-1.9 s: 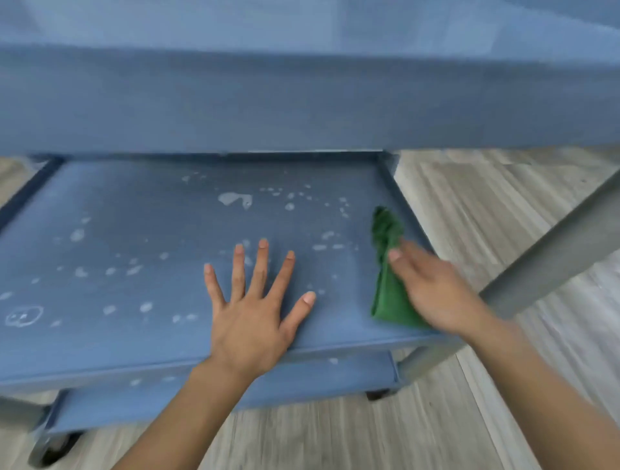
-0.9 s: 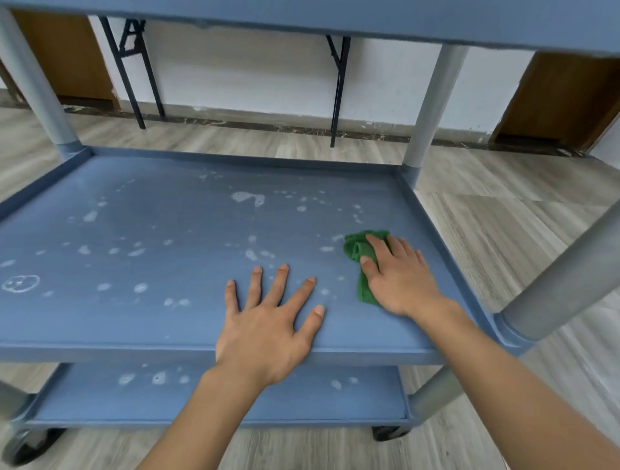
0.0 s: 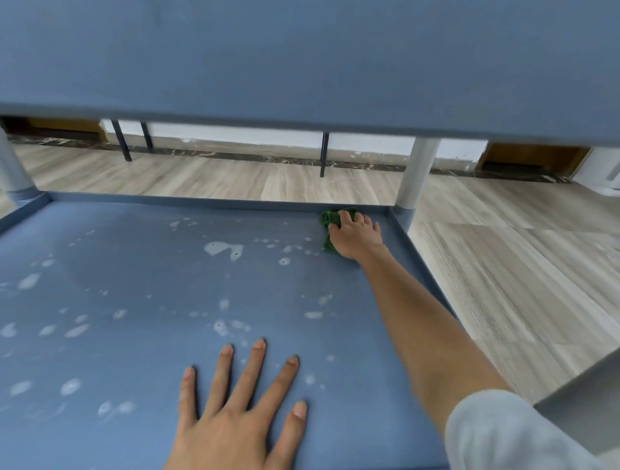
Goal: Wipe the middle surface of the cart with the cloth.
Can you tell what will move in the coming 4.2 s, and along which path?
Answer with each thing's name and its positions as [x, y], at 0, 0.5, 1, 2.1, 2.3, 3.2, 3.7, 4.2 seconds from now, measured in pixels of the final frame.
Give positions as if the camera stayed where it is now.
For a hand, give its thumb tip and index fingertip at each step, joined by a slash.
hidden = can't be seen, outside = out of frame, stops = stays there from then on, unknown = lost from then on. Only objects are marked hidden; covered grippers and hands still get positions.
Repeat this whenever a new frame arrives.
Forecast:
green cloth: [335, 227] [367, 361] [363, 289] [380, 371] [381, 397] [312, 222] [319, 310] [312, 317]
left hand: [295, 407]/[291, 369] [296, 406]/[289, 364] [293, 421]/[291, 369] [296, 407]/[291, 370] [297, 411]/[288, 372] [303, 422]/[294, 370] [295, 398]/[286, 363] [266, 384]/[255, 344]
right hand: [335, 226]/[343, 216] [365, 389]/[363, 329] [366, 284]/[372, 262] [382, 397]/[376, 340] [387, 434]/[371, 358] [314, 222]/[324, 207] [318, 325]/[320, 292] [311, 322]/[317, 293]

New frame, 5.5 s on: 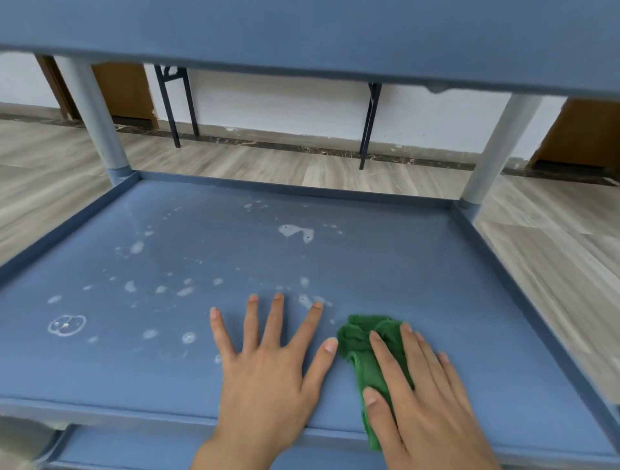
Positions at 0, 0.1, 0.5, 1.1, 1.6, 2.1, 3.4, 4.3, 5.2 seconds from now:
green cloth: [374, 368] [375, 367] [367, 348] [334, 224] [336, 243] [331, 316] [304, 254] [293, 228] [299, 344]
left hand: [328, 343]/[313, 313] [329, 345]/[314, 313] [320, 336]/[305, 314] [310, 331]/[294, 324] [313, 338]/[295, 311] [282, 324]/[266, 311] [286, 337]/[269, 315] [260, 330]/[247, 315] [254, 340]/[248, 288]
right hand: [377, 379]/[379, 345] [375, 382]/[378, 350] [357, 328]/[358, 296] [327, 204]/[340, 197] [322, 247]/[335, 223] [324, 317]/[336, 279] [294, 264]/[301, 237] [287, 214]/[301, 200] [279, 378]/[289, 343]

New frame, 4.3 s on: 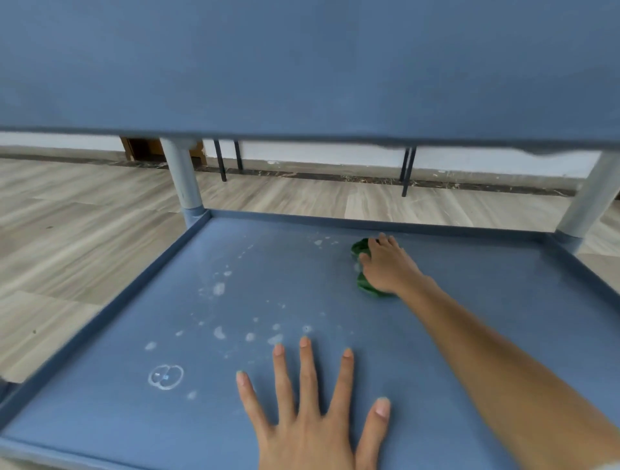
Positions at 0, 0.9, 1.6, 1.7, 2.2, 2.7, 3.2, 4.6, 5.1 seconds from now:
green cloth: [368, 266] [417, 415] [415, 420] [412, 416] [410, 289] [377, 247] [352, 275] [337, 239] [313, 419]
left hand: [371, 395]/[342, 371] [394, 420]/[350, 342] [319, 402]/[304, 337] [314, 413]/[307, 337] [324, 396]/[310, 361] [311, 383]/[302, 353] [320, 384]/[299, 357] [292, 384]/[273, 359] [274, 387]/[265, 329]
right hand: [363, 252]/[374, 236] [406, 462]/[399, 410] [410, 443]/[403, 378] [407, 432]/[401, 372] [405, 262]/[413, 248] [371, 224]/[380, 228] [344, 283]/[346, 274] [338, 233]/[349, 230] [305, 462]/[305, 391]

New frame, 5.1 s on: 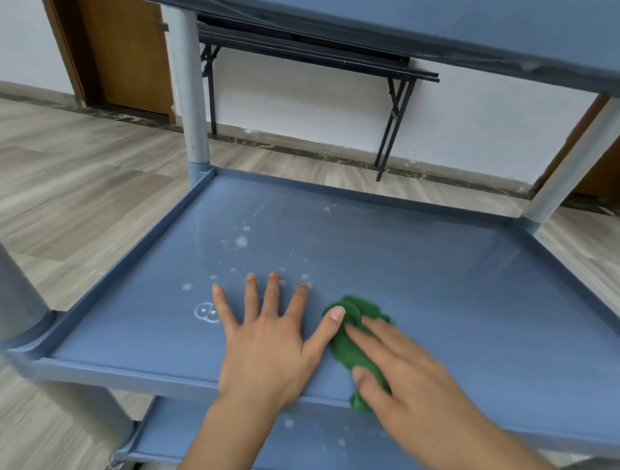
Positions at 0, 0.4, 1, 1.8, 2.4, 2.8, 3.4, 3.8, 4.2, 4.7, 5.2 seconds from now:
green cloth: [358, 344] [338, 312] [322, 201] [343, 354] [303, 229] [304, 198] [297, 309] [285, 286] [276, 201] [277, 199] [251, 324]
left hand: [337, 314]/[305, 275] [341, 322]/[309, 271] [334, 316]/[304, 307] [295, 296]/[271, 266] [274, 312]/[250, 261] [278, 305]/[255, 265] [269, 303]/[246, 265] [222, 296]/[212, 256] [223, 299]/[227, 255] [224, 285]/[213, 247] [223, 281]/[209, 243]
right hand: [358, 374]/[346, 325] [342, 305]/[341, 277] [329, 192]/[336, 186] [348, 386]/[337, 346] [305, 224]/[308, 220] [307, 193]/[313, 190] [293, 325]/[297, 296] [286, 289]/[288, 270] [282, 197]/[287, 205] [279, 198]/[285, 205] [244, 335]/[255, 316]

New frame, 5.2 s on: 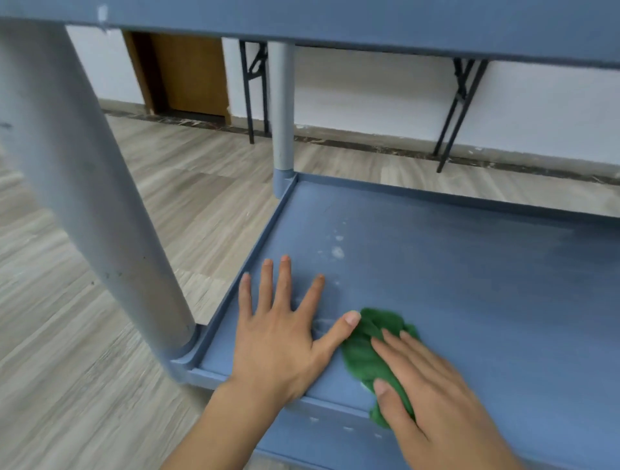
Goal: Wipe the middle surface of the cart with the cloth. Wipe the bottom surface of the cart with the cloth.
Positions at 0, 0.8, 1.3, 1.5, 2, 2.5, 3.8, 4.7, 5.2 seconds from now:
green cloth: [376, 357] [343, 205] [343, 214] [343, 285] [338, 329] [326, 209] [271, 277] [619, 468] outside
left hand: [352, 313]/[320, 266] [310, 271]/[298, 238] [313, 269]/[300, 242] [315, 270]/[300, 245] [251, 324]/[239, 286] [290, 354]/[264, 304] outside/[214, 413] outside/[362, 443] outside
right hand: [378, 373]/[372, 344] [347, 202]/[353, 208] [343, 220]/[348, 211] [339, 299]/[337, 271] [344, 340]/[347, 316] [329, 205]/[336, 207] [264, 284]/[270, 281] outside outside

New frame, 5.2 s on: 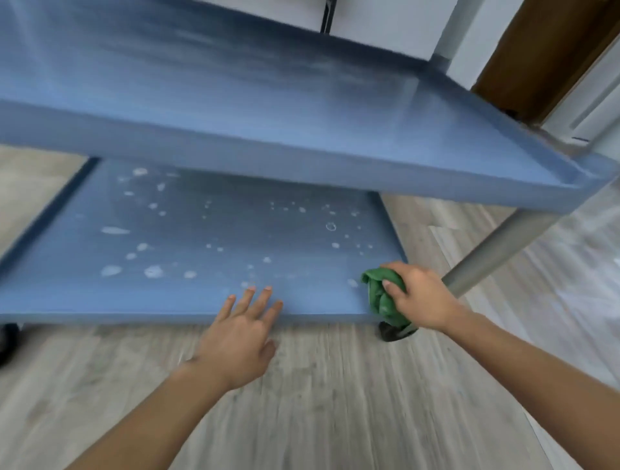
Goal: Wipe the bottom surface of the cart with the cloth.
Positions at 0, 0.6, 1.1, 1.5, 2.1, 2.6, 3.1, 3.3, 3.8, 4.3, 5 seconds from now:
green cloth: [386, 294] [379, 282] [232, 280] [102, 278] [30, 272] [98, 287] [305, 288] [364, 284] [360, 265] [174, 247] [62, 234]
left hand: [274, 337]/[278, 293] [217, 321]/[200, 282] [107, 349]/[77, 295] [32, 350]/[8, 299] outside outside [204, 315]/[191, 277] [215, 302]/[203, 271] [147, 290]/[138, 269] [143, 289]/[95, 264] unknown
right hand: [387, 284]/[382, 274] [376, 288]/[386, 269] [206, 289]/[229, 271] [64, 292]/[98, 261] outside/[4, 280] [99, 324]/[89, 303] [304, 309]/[303, 291] [361, 294]/[364, 280] [340, 266]/[355, 255] [151, 262]/[157, 250] [8, 259]/[31, 228]

